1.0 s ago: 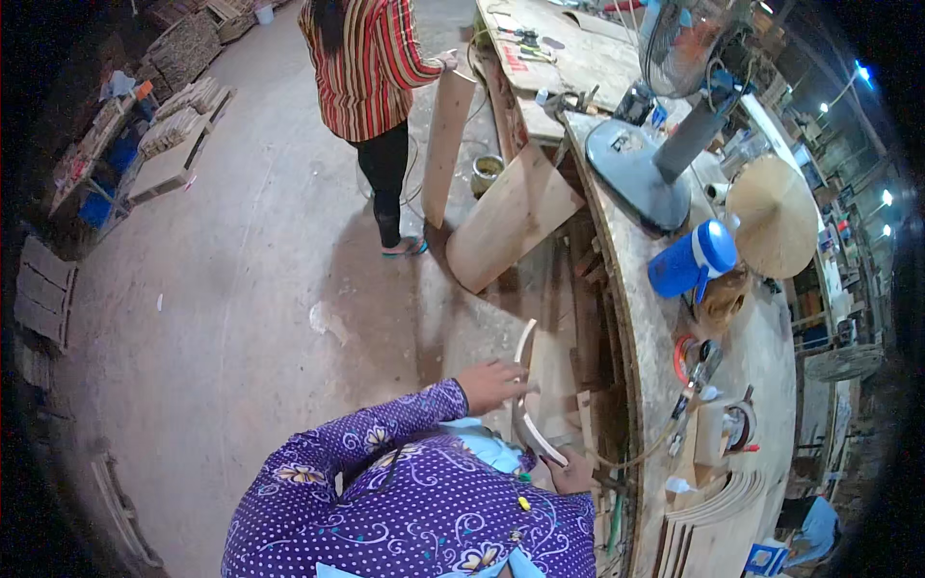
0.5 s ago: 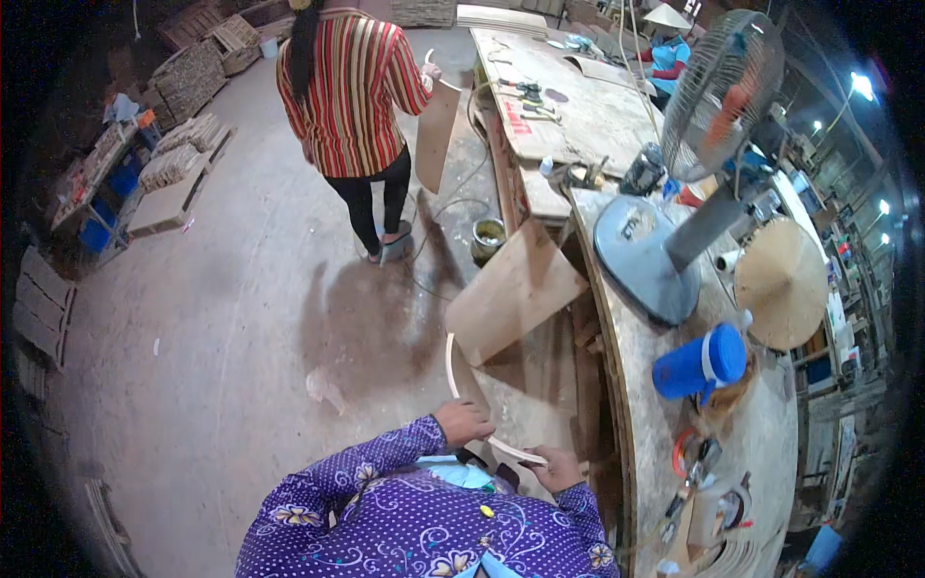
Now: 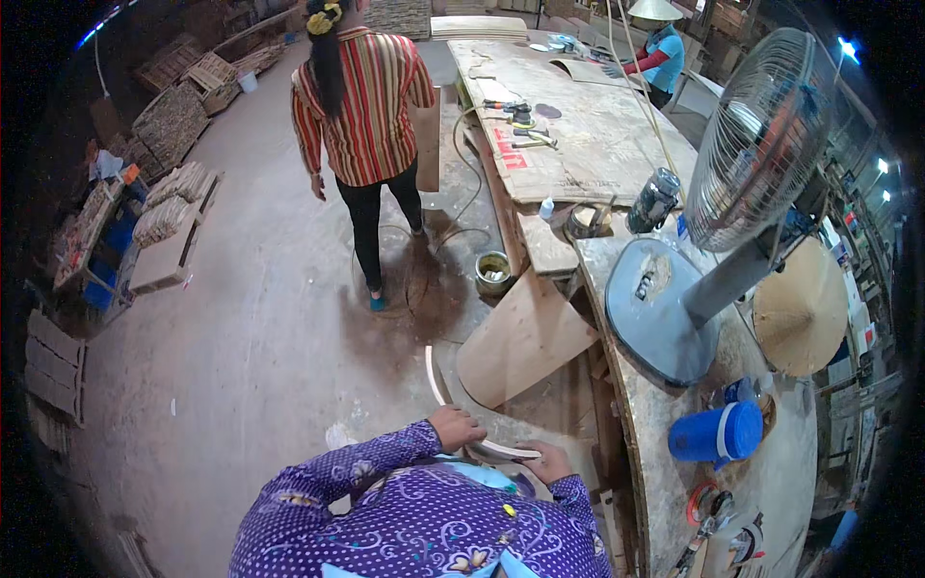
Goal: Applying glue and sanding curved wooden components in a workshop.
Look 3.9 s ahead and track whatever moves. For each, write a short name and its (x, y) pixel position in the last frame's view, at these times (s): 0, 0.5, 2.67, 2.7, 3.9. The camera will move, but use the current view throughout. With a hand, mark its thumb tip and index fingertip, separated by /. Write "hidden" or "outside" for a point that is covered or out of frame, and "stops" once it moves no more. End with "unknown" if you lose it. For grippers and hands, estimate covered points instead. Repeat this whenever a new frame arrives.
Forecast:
curved plywood panel: (457, 415) (470, 356) hidden hidden hidden
left hand: (470, 439)/(477, 433) (478, 379)/(483, 377) (524, 485)/(525, 490) unknown
right hand: (521, 460)/(522, 444) (496, 558)/(499, 548) (380, 573)/(372, 572) (388, 575)/(380, 573) outside

